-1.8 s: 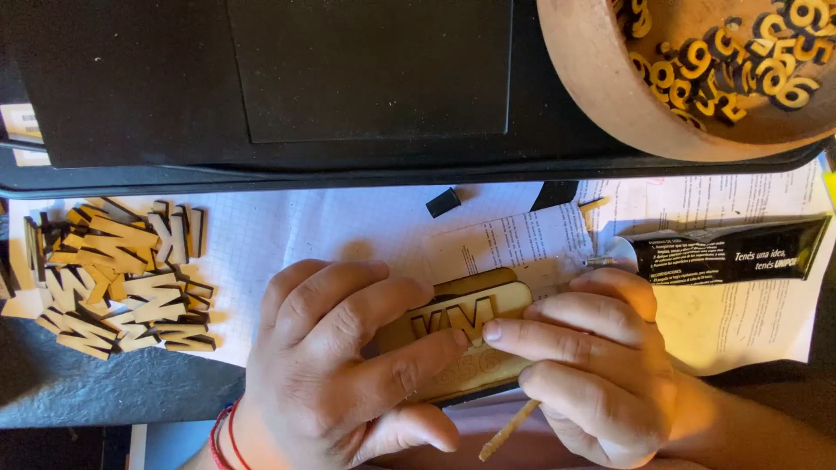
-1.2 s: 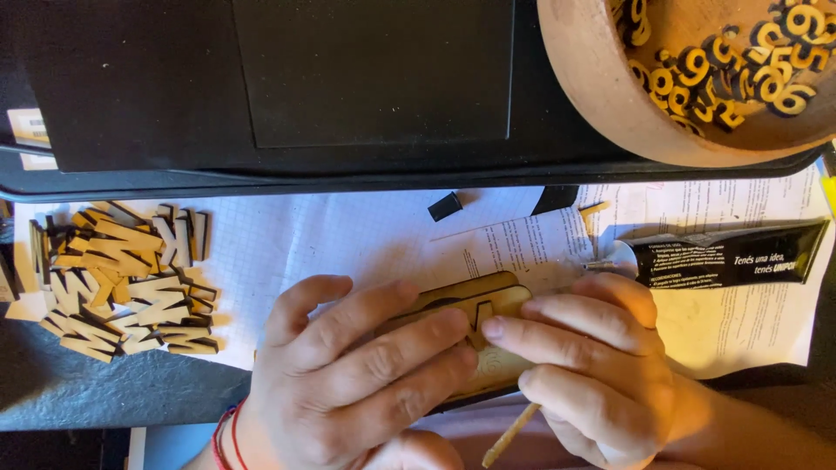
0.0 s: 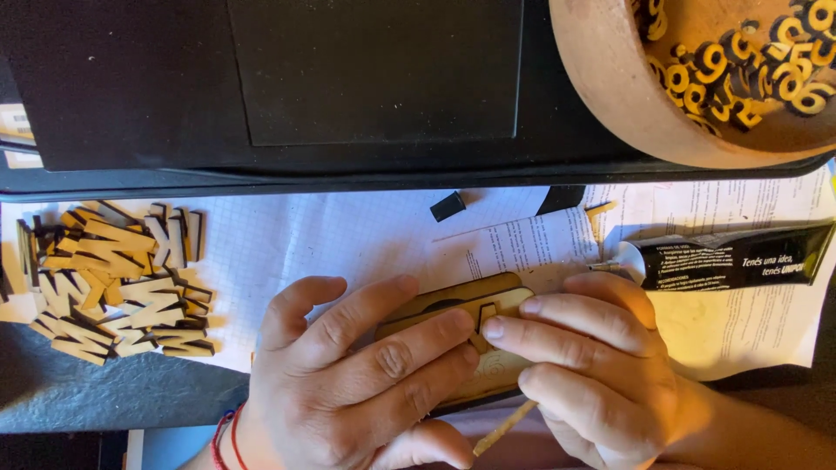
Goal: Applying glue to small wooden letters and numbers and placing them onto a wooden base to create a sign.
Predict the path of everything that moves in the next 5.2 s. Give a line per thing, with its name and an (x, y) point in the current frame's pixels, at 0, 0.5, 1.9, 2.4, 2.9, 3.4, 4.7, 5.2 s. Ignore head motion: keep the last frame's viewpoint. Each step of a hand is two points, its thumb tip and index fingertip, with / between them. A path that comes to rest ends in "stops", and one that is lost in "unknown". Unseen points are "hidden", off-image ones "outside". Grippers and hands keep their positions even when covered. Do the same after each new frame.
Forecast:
thin wooden glue stick: (507, 426) outside (478, 448) (527, 460) (486, 450) outside outside outside
left hand: (475, 454)/(478, 354) (382, 442)/(413, 423) (418, 363)/(410, 341) (376, 356)/(398, 344) (413, 361)/(420, 330) (397, 399)/(403, 382) unknown
right hand: (553, 400)/(536, 381) outside/(567, 434) (522, 404)/(508, 400) (553, 420)/(540, 418) (532, 402)/(511, 400) (605, 463)/(577, 426) outside outside

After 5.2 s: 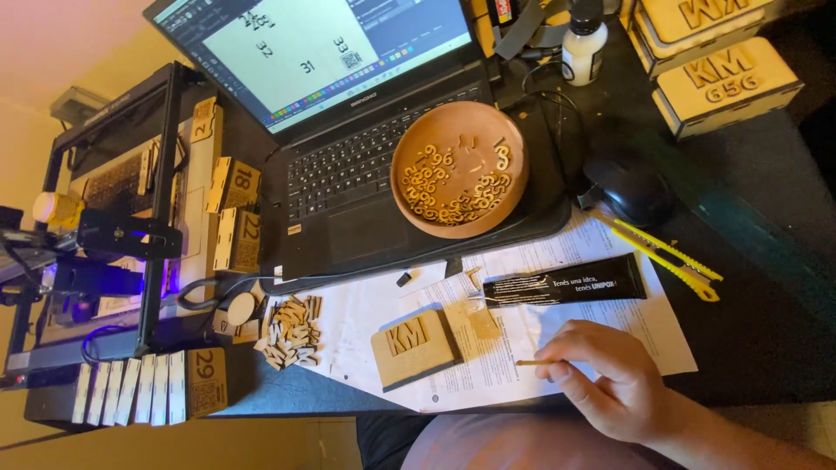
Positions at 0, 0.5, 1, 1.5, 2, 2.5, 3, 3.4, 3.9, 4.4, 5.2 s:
thin wooden glue stick: (538, 363) (541, 339) (533, 332) (511, 349) (507, 341) (480, 324) (469, 315) (469, 314) (471, 314) (473, 311) (386, 398)
small wooden number 6: hidden hidden hidden hidden hidden (307, 310) (293, 373) (288, 375) (299, 372) (311, 383) (338, 383)
right hand: (553, 369)/(537, 365) (547, 347)/(543, 345) (543, 344)/(540, 341) (524, 354)/(516, 356) (524, 342)/(518, 342) (503, 335)/(497, 339) (483, 330)/(483, 328) (487, 329)/(492, 333) (486, 331)/(494, 333) (483, 320)/(485, 339) (397, 393)/(404, 387)

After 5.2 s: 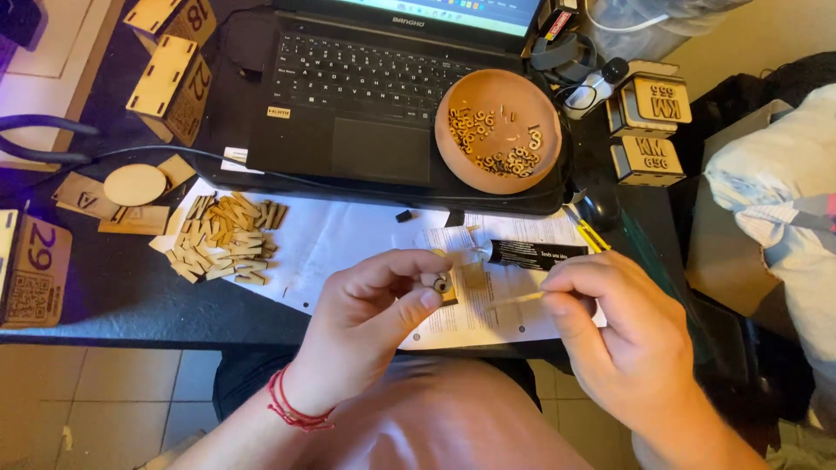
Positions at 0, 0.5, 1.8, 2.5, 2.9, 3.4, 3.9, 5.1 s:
thin wooden glue stick: (520, 299) (491, 298) (492, 302) (483, 297) (486, 303) (482, 305) (487, 308) (489, 306)
small wooden number 6: (440, 283) (450, 298) (451, 296) (447, 297) stops
left hand: (435, 299)/(443, 266) (444, 312)/(448, 278) (445, 307)/(454, 279) (442, 307)/(448, 278) (440, 309)/(447, 279) (443, 309)/(450, 282) (436, 311)/(447, 279) (435, 310)/(442, 267)
right hand: (554, 290)/(551, 288) (529, 298)/(532, 296) (533, 301)/(533, 306) (520, 303)/(522, 304) (521, 306)/(523, 307) (519, 310)/(520, 304) (525, 311)/(529, 306) (525, 305)/(531, 302)

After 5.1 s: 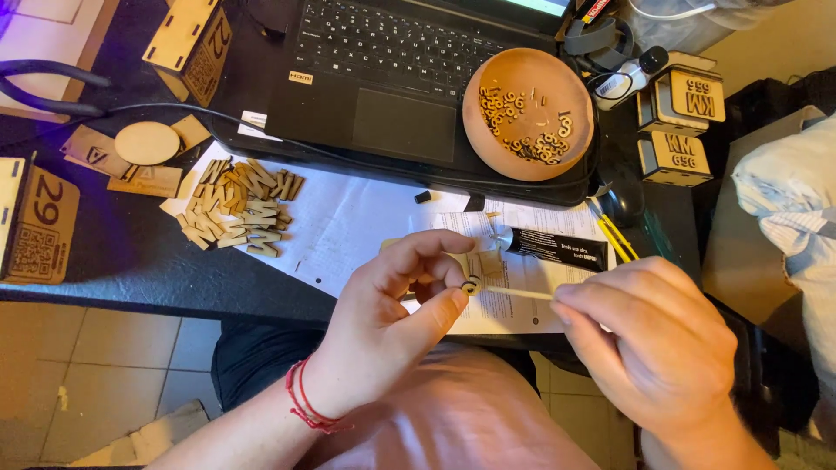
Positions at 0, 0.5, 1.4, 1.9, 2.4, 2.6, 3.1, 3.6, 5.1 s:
thin wooden glue stick: (519, 292) (523, 290) (539, 255) (512, 302) (507, 290) (510, 293) stops
small wooden number 6: (470, 286) (478, 294) (479, 296) (404, 282) (404, 283) (404, 282) (409, 279) (414, 275) (414, 272)
left hand: (459, 293)/(470, 248) (467, 301)/(479, 252) (469, 303)/(488, 275) (400, 288)/(416, 273) (414, 281)/(415, 273) (414, 278)/(421, 260) (414, 277)/(421, 268) (418, 282)/(424, 271) (403, 275)/(417, 268)
right hand: (558, 294)/(565, 291) (563, 289)/(568, 290) (573, 252)/(581, 256) (535, 302)/(539, 300) (528, 293)/(532, 292) stops

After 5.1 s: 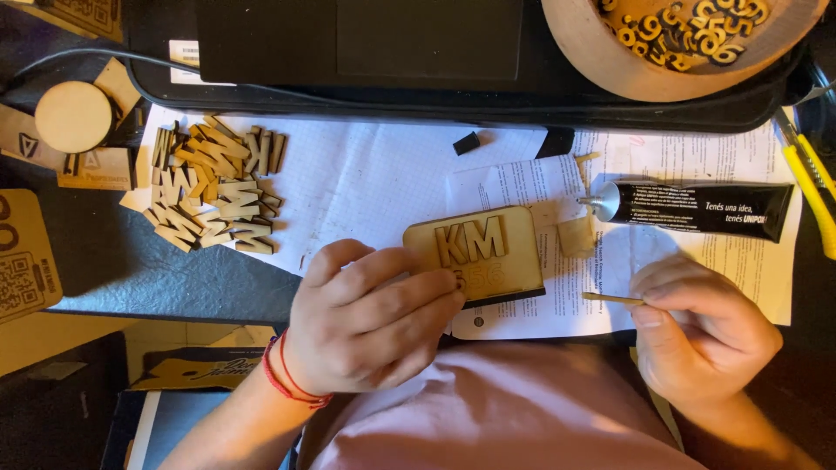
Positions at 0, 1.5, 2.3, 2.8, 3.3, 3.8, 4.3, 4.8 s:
thin wooden glue stick: (614, 299) (614, 299) (679, 286) (688, 272) (682, 276) (681, 274) (689, 265) (647, 282)
left hand: (433, 325)/(457, 301) (445, 337)/(461, 304) (473, 257)/(475, 260) outside outside outside outside (494, 173)/(490, 148)
right hand: (637, 302)/(651, 292) (641, 305)/(651, 292) (710, 307)/(703, 297) (718, 310)/(702, 292) (713, 313)/(693, 307) (709, 309)/(691, 304) (724, 302)/(689, 262) (669, 318)/(653, 282)

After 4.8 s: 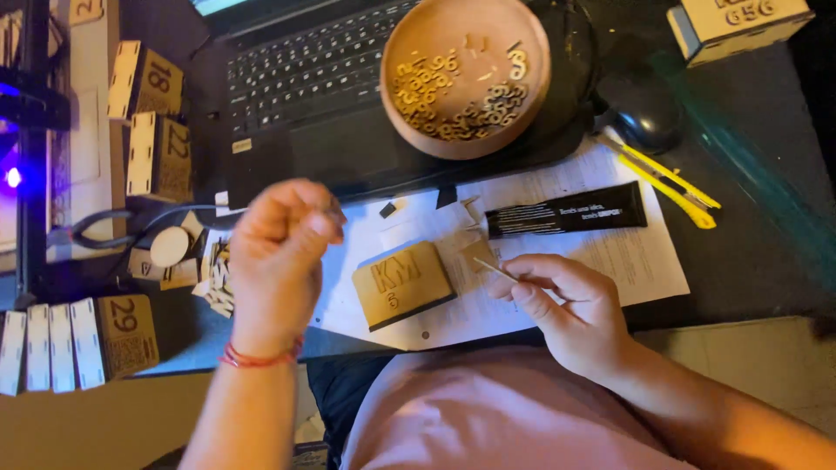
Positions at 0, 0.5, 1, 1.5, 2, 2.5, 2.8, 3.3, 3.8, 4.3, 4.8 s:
thin wooden glue stick: (496, 270) (408, 333) (378, 329) (377, 336) (373, 342) (372, 337) (366, 338) (352, 337) (344, 336) (372, 355) (371, 352)
small wooden number cutout: (334, 215) (357, 318) (342, 335) (343, 344) (347, 345) (349, 341) (344, 341) (345, 342) (345, 345) (348, 356) (353, 351)
left hand: (332, 217)/(325, 206) (362, 331)/(358, 308) (349, 353)/(340, 312) (347, 361)/(342, 323) (350, 364)/(342, 312) (347, 360)/(341, 300) (342, 361)/(338, 300) (345, 361)/(339, 304) (342, 368)/(342, 312) (350, 378)/(339, 336) (358, 369)/(343, 335)
right hand: (515, 292)/(505, 271) (439, 336)/(428, 326) (414, 327)/(400, 321) (418, 338)/(403, 327) (422, 346)/(402, 333) (419, 345)/(403, 325) (409, 348)/(394, 328) (386, 346)/(375, 326) (379, 332)/(369, 319) (408, 359)/(395, 339) (410, 355)/(395, 339)

